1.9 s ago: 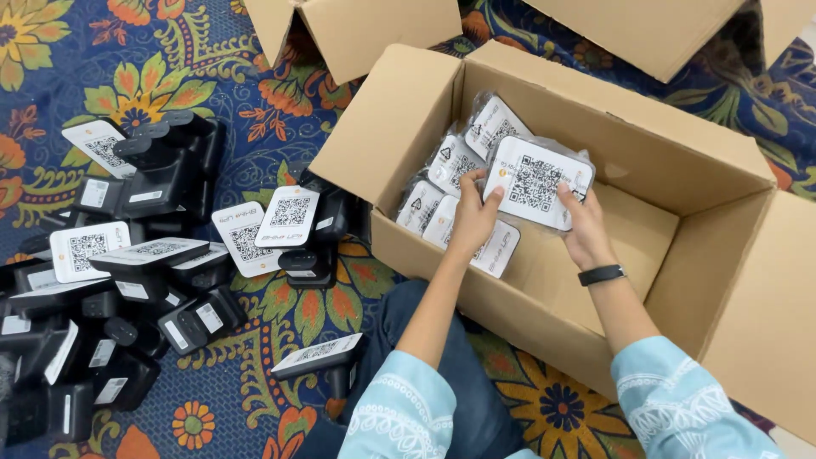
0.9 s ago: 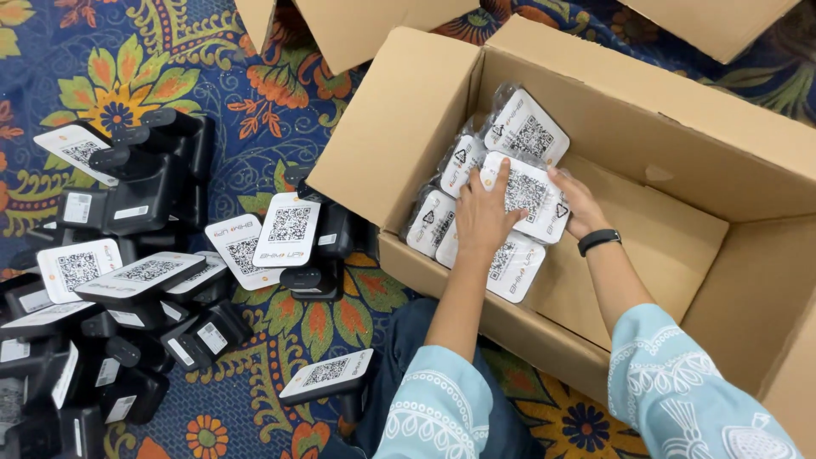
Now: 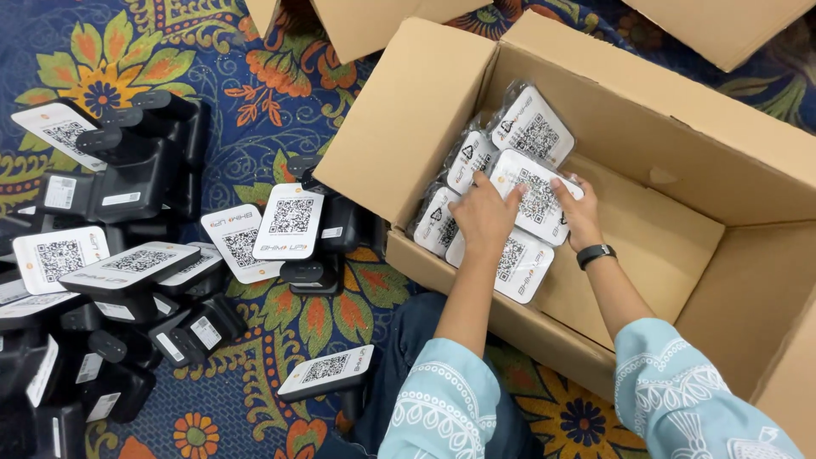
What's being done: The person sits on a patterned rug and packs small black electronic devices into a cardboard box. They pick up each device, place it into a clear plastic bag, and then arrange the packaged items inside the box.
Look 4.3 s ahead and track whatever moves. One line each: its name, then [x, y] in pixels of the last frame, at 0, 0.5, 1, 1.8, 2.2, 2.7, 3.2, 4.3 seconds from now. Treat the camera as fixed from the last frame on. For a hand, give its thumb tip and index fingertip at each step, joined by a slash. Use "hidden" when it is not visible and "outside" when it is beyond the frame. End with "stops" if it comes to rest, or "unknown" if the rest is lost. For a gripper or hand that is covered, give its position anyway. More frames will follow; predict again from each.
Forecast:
bagged QR code device: [535, 196] [534, 194] [537, 190] [534, 199] [526, 196] [526, 193] [523, 188] [492, 251]
bagged QR code device: [533, 130] [533, 130] [533, 130] [533, 130] [517, 120] [505, 115] [489, 123] [489, 123]
black device with QR code face: [328, 372] [328, 372] [328, 372] [328, 372] [328, 372] [328, 372] [328, 372] [314, 389]
left hand: [527, 187]/[478, 180] [522, 192]/[479, 191] [521, 192]/[486, 168] [519, 202]/[480, 192] [522, 201]/[480, 192] [521, 192]/[477, 186] [374, 304]/[363, 293] [330, 438]/[308, 429]
right hand: [557, 181]/[564, 175] [553, 185]/[548, 180] [553, 181]/[545, 179] [517, 147]/[528, 164] [504, 115]/[519, 131] [489, 120]/[533, 130] [470, 151]/[513, 135] [310, 394]/[309, 369]

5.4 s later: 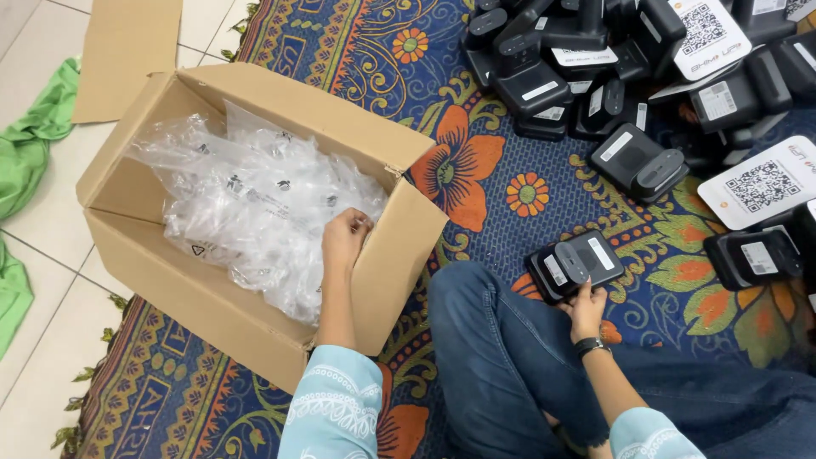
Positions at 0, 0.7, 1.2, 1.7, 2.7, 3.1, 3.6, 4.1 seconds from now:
black device with QR code face: [574, 265] [560, 263] [562, 268] [570, 271] [590, 281] [589, 278] [578, 272] [604, 307]
clear plastic bag: hidden [300, 185] [315, 186] [447, 178] [662, 314] [645, 310] [802, 275] [702, 261]
left hand: [370, 229]/[367, 219] [343, 195]/[340, 191] [317, 183]/[318, 165] [467, 227]/[470, 219] [580, 316]/[558, 261] [593, 299]/[557, 260] [531, 255]/[556, 255] [570, 274]/[598, 281]
right hand: [588, 277]/[583, 284] [570, 276]/[567, 280] [572, 279]/[569, 283] [580, 284]/[578, 287] [717, 340]/[686, 321] [645, 344]/[695, 340] [805, 313]/outside [668, 279]/[680, 274]

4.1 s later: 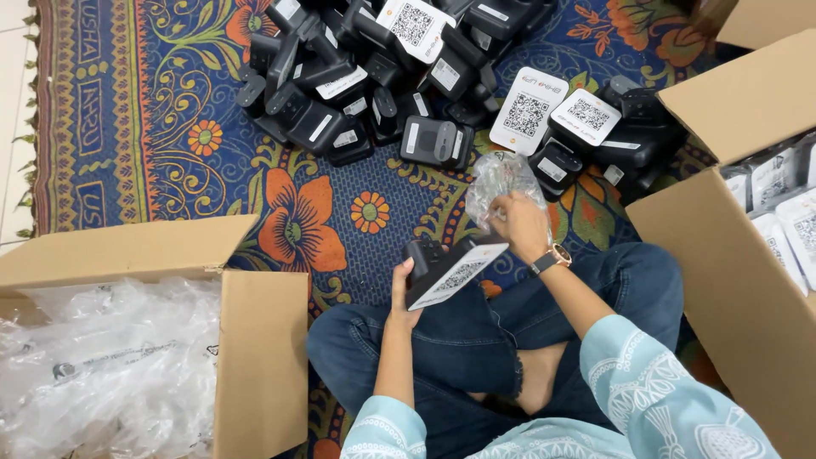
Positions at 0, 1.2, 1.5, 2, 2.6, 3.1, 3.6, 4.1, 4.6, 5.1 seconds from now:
black device with QR code face: [450, 270] [441, 275] [447, 276] [464, 282] [480, 283] [466, 272] [448, 264] [460, 267] [450, 269] [448, 270]
clear plastic bag: [502, 191] [496, 197] [492, 191] [496, 189] [493, 212] [480, 186] [453, 193] [443, 191] [442, 189] [448, 194]
left hand: [407, 260]/[436, 252] [472, 264]/[462, 244] [490, 252]/[452, 212] [482, 313]/[455, 243] [497, 305]/[458, 251] [491, 292]/[432, 246] [472, 275]/[413, 243] [490, 287]/[430, 245] [474, 274]/[427, 247] [462, 270]/[422, 249]
right hand: [490, 218]/[495, 210] [484, 235]/[483, 229] [479, 226]/[480, 228] [489, 219]/[494, 215] [473, 227]/[478, 216] [453, 245]/[448, 232] [464, 288]/[449, 260] [474, 242]/[467, 231] [486, 252]/[478, 241] [495, 250]/[495, 239]

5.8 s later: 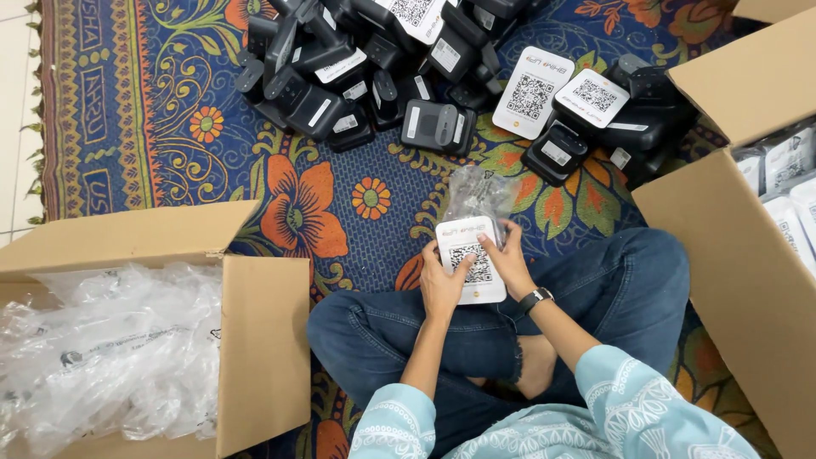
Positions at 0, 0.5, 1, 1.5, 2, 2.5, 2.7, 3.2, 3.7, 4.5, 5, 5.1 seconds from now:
black device with QR code face: [471, 260] [493, 266] [489, 264] [477, 236] [480, 252] [487, 289] [493, 280] [515, 246] [700, 278] outside outside outside
clear plastic bag: [477, 204] [475, 209] [477, 220] [474, 230] [480, 255] [489, 289] [495, 293] [517, 255] [701, 274] outside outside outside
left hand: [473, 257]/[437, 242] [473, 275]/[467, 274] [463, 278]/[446, 277] [448, 255]/[458, 277] [439, 258]/[444, 288] [433, 272]/[461, 273] [492, 283]/[487, 270] [513, 286]/[483, 252] [669, 304]/[632, 248] outside [704, 289]/[689, 247] [675, 276]/[671, 249]
right hand: [483, 236]/[496, 222] [520, 252]/[514, 243] [510, 257]/[532, 245] [498, 243]/[508, 231] [508, 247]/[498, 228] [511, 318]/[499, 316] [496, 356]/[485, 352] [562, 298]/[551, 284] [672, 307]/[664, 281] outside outside outside

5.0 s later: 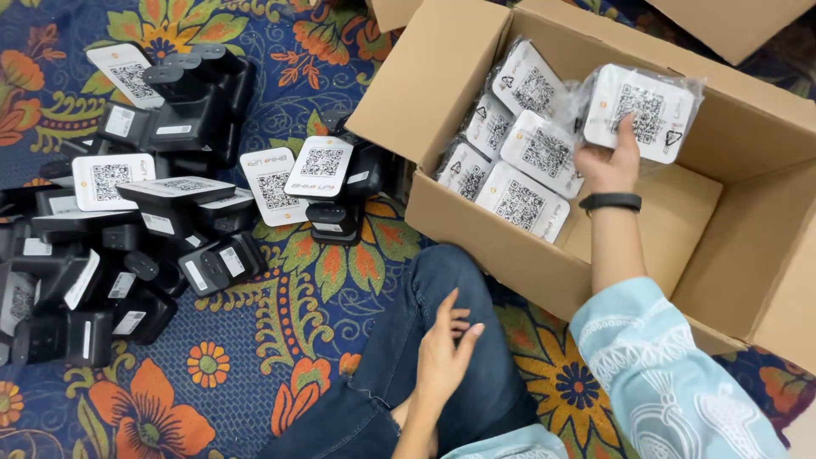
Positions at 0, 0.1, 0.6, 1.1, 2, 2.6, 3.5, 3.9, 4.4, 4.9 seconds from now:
black device with QR code face: [639, 113] [633, 103] [617, 102] [611, 110] [588, 121] stops
clear plastic bag: [636, 113] [631, 103] [617, 102] [611, 110] [588, 121] stops
clear plastic bag: hidden hidden hidden hidden hidden hidden hidden outside outside [309, 365]
left hand: [479, 327]/[454, 291] [455, 326]/[445, 298] [462, 315]/[457, 297] [467, 316]/[464, 304] [463, 310]/[467, 304] [449, 350]/[448, 336] outside outside outside [261, 414]/[275, 413]
right hand: [627, 113]/[614, 102] [626, 101]/[613, 94] [603, 102]/[585, 94] [603, 115]/[607, 123] [521, 126]/[569, 104] [474, 165]/[510, 141] outside outside outside [337, 330]/[326, 325]

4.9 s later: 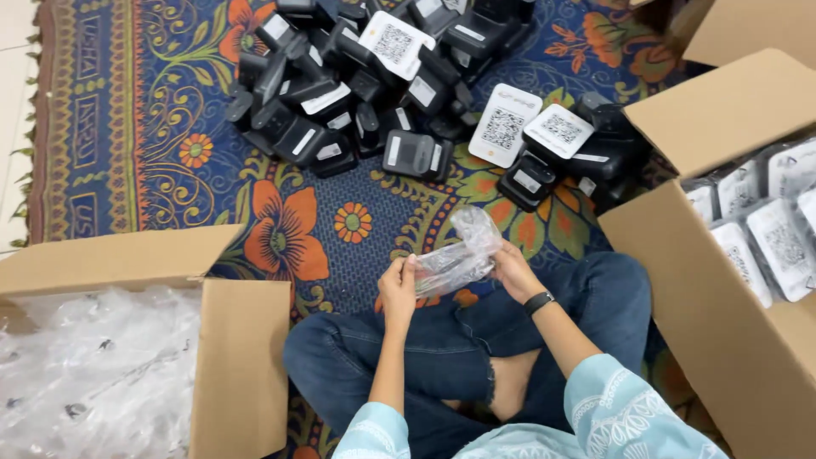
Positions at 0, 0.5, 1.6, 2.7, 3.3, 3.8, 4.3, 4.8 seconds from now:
clear plastic bag: [459, 255] [481, 255] [454, 273] [464, 245] [491, 210] [487, 202] [490, 206] [489, 197]
black device with QR code face: [560, 130] [560, 130] [560, 130] [560, 130] [560, 130] [564, 114] [556, 127] [570, 123]
left hand: [413, 260]/[415, 270] [465, 283]/[457, 265] [390, 267]/[415, 267] [456, 272]/[448, 290] [571, 159]/[547, 118] [571, 141]/[556, 106] [575, 150]/[541, 113] [577, 124]/[545, 118]
right hand: [491, 246]/[481, 238] [508, 251]/[497, 252] [486, 265]/[484, 269] [490, 271]/[501, 239] [521, 240]/[528, 219] [520, 234]/[523, 221] [521, 236]/[527, 218] [519, 237]/[525, 224]

